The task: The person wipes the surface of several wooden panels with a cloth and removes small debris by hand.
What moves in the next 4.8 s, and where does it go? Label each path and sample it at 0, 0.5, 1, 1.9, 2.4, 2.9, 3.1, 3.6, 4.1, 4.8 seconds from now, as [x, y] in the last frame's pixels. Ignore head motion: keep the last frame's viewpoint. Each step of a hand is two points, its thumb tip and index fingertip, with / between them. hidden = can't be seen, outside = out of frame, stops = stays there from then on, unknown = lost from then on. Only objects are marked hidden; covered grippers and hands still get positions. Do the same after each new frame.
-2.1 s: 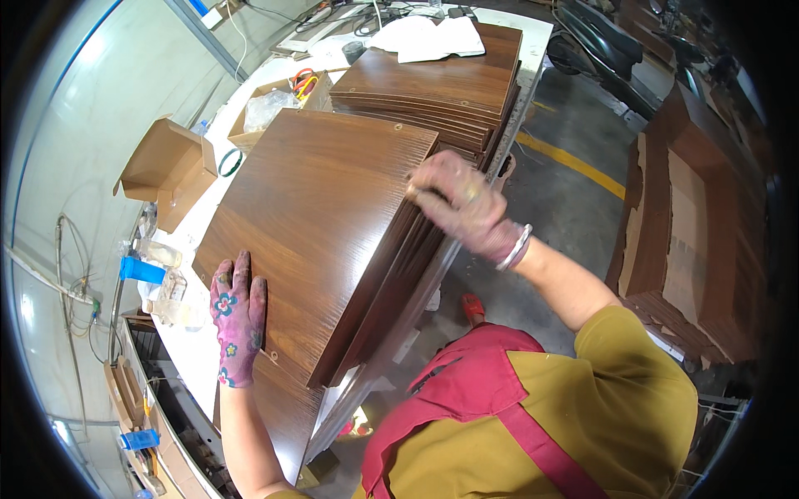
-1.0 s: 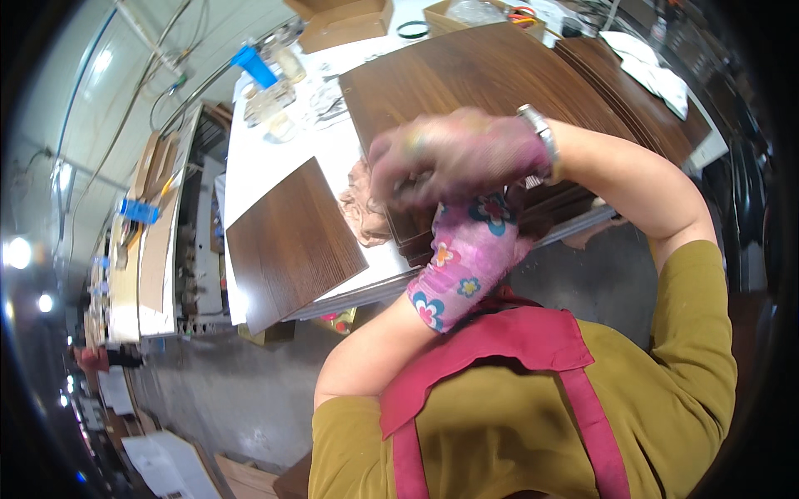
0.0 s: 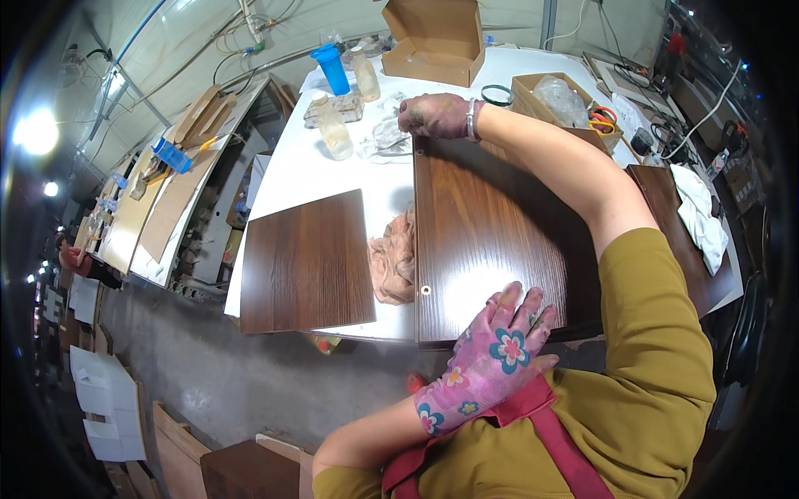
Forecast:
pinkish-beige cloth rag: [395, 257] [395, 257] [388, 232] [506, 315] [660, 288] [373, 116] [344, 151] [383, 120] [582, 132] hidden
small brown sandpaper piece: hidden [518, 112] [590, 197] [587, 180] [589, 185] [704, 199] [690, 240] [639, 270] stops
left hand: [551, 358]/[549, 306] [370, 237]/[366, 216] [393, 232]/[383, 228] [486, 378]/[515, 319] [645, 342]/[669, 316] [328, 98]/[315, 80] [327, 141]/[324, 130] [374, 136]/[371, 132] [567, 123]/[569, 119] [401, 196]/[400, 188]
right hand: [417, 130]/[411, 130] [521, 115]/[509, 105] [601, 206]/[590, 189] [596, 177]/[581, 172] [597, 177]/[584, 176] [714, 201]/[705, 186] [701, 247]/[691, 229] [644, 274]/[641, 261] [646, 273]/[636, 257] [638, 275]/[644, 260]

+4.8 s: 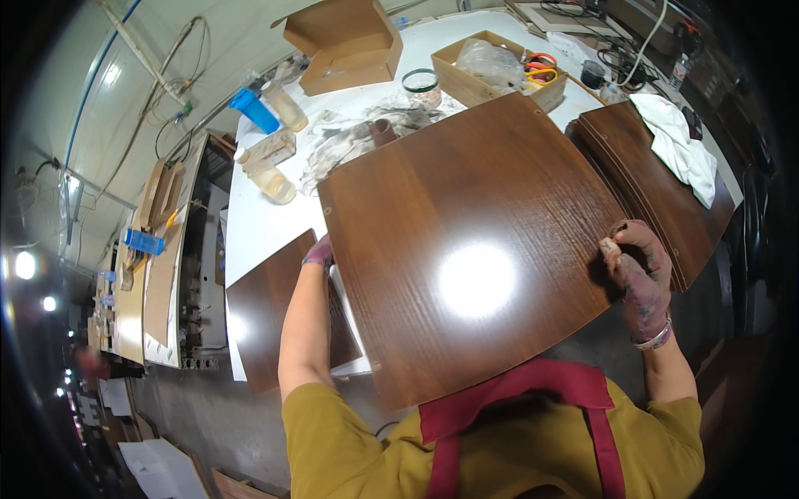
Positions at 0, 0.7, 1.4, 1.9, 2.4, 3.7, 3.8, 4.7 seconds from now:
large brown wood-grain panel: [464, 237] [472, 179] [599, 269] [513, 243] [469, 236] [475, 233] stops
small brown sandpaper piece: [611, 252] [589, 185] [728, 217] [654, 222] [588, 191] hidden hidden [525, 95]
left hand: [350, 224]/[349, 214] [371, 101]/[369, 103] [518, 413]/[555, 392] [472, 337]/[469, 289] [376, 227]/[348, 187] [402, 249]/[396, 204] [402, 249]/[396, 204] [375, 250]/[374, 206]
right hand: [616, 259]/[620, 240] [584, 195]/[583, 179] [743, 238]/[740, 224] [669, 225]/[655, 206] [595, 188]/[584, 176] [427, 119]/[422, 117] [436, 114]/[431, 112] [526, 96]/[520, 90]

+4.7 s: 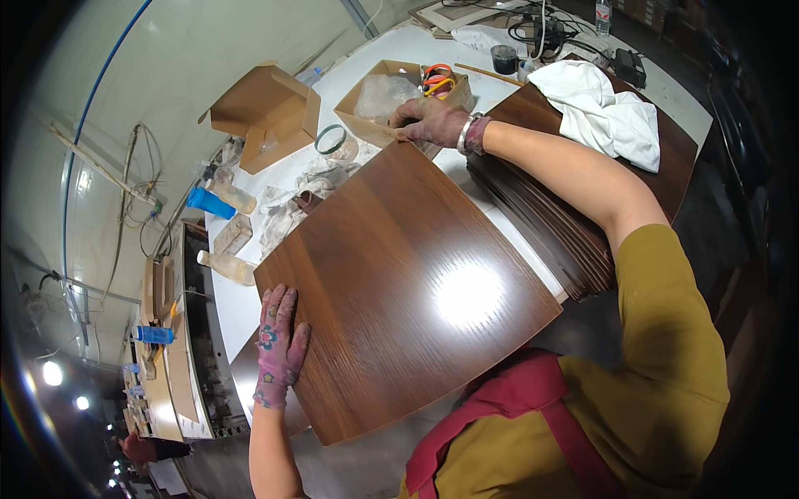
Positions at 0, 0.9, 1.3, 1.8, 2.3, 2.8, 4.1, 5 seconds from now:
small brown sandpaper piece: [401, 135] [577, 337] [563, 308] [378, 418] [310, 424] hidden hidden hidden
left hand: [304, 328]/[292, 293] [297, 319]/[289, 288] [301, 309]/[293, 282] [310, 307]/[300, 282] [327, 378]/[316, 342] [458, 413]/[417, 366] [454, 407]/[421, 362] [452, 404]/[424, 362]
right hand: [401, 136]/[395, 131] [590, 337]/[583, 330] [563, 315]/[571, 303] [393, 425]/[380, 423] [333, 435]/[308, 431] [323, 443]/[321, 439] [256, 266]/[252, 264] [251, 255]/[249, 254]

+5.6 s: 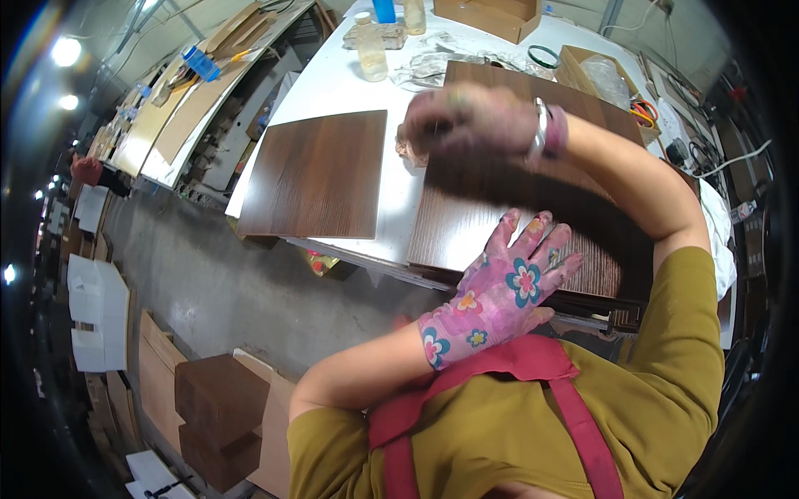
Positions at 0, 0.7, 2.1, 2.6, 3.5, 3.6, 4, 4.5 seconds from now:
small brown sandpaper piece: hidden hidden hidden hidden [485, 41] [464, 49] [446, 54] [449, 54]
left hand: [547, 311]/[577, 257] [547, 308]/[577, 254] [548, 297]/[579, 252] [546, 300]/[577, 251] [545, 310]/[557, 242] stops
right hand: [429, 146]/[413, 137] [423, 239]/[408, 232] [402, 228]/[380, 212] [397, 222]/[395, 214] [483, 41]/[482, 32] [462, 50]/[462, 37] [441, 55]/[442, 46] [447, 57]/[448, 49]

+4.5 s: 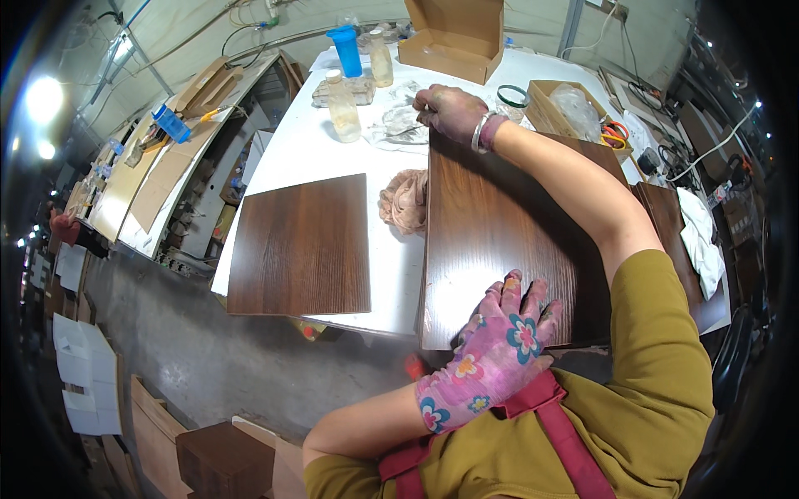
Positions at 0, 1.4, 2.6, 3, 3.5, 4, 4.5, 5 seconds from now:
pinkish-beige cloth rag: [403, 201] hidden [417, 126] [315, 180] [527, 281] [376, 306] [398, 317] [432, 351]
small brown sandpaper piece: [423, 115] [558, 232] hidden hidden [604, 191] [602, 189] [593, 190] [600, 196]
left hand: [546, 361]/[554, 299] [398, 172]/[397, 152] [438, 140]/[424, 126] [333, 166]/[323, 164] [482, 283]/[500, 252] [344, 310]/[347, 274] [354, 326]/[372, 281] [389, 375]/[406, 322]
right hand: [422, 119]/[422, 108] [556, 239]/[553, 224] [626, 252]/[619, 228] [641, 160]/[628, 144] [616, 193]/[601, 184] [615, 187]/[600, 179] [608, 189]/[590, 178] [614, 192]/[595, 179]

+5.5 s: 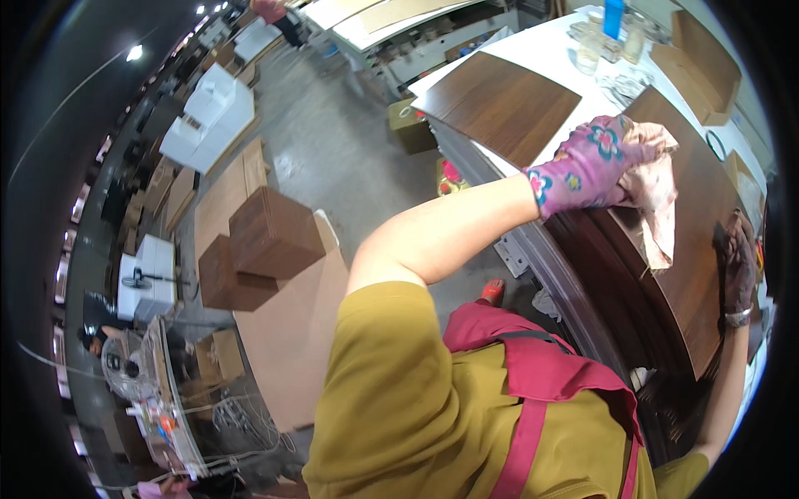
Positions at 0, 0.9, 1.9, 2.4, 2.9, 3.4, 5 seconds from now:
large brown wood-grain panel: [687, 218] [687, 218] [687, 218] [687, 218] [687, 218] [687, 218] [676, 205]
pinkish-beige cloth rag: [649, 168] [682, 143] [742, 245] [754, 265] [749, 264] [728, 133] [617, 91]
small brown sandpaper piece: [731, 232] [745, 244] [729, 326] [713, 300] [705, 284] [708, 284] [701, 340]
left hand: [620, 193]/[647, 148] [662, 160]/[666, 143] [732, 258]/[749, 250] [741, 256]/[762, 261] [739, 261]/[753, 258] [722, 101]/[724, 98] [617, 122]/[603, 127]
right hand: [743, 237]/[739, 215] [750, 250]/[745, 248] [727, 346]/[738, 322] [711, 309]/[719, 293] [707, 288]/[707, 276] [708, 285]/[712, 273] [700, 344]/[712, 336]

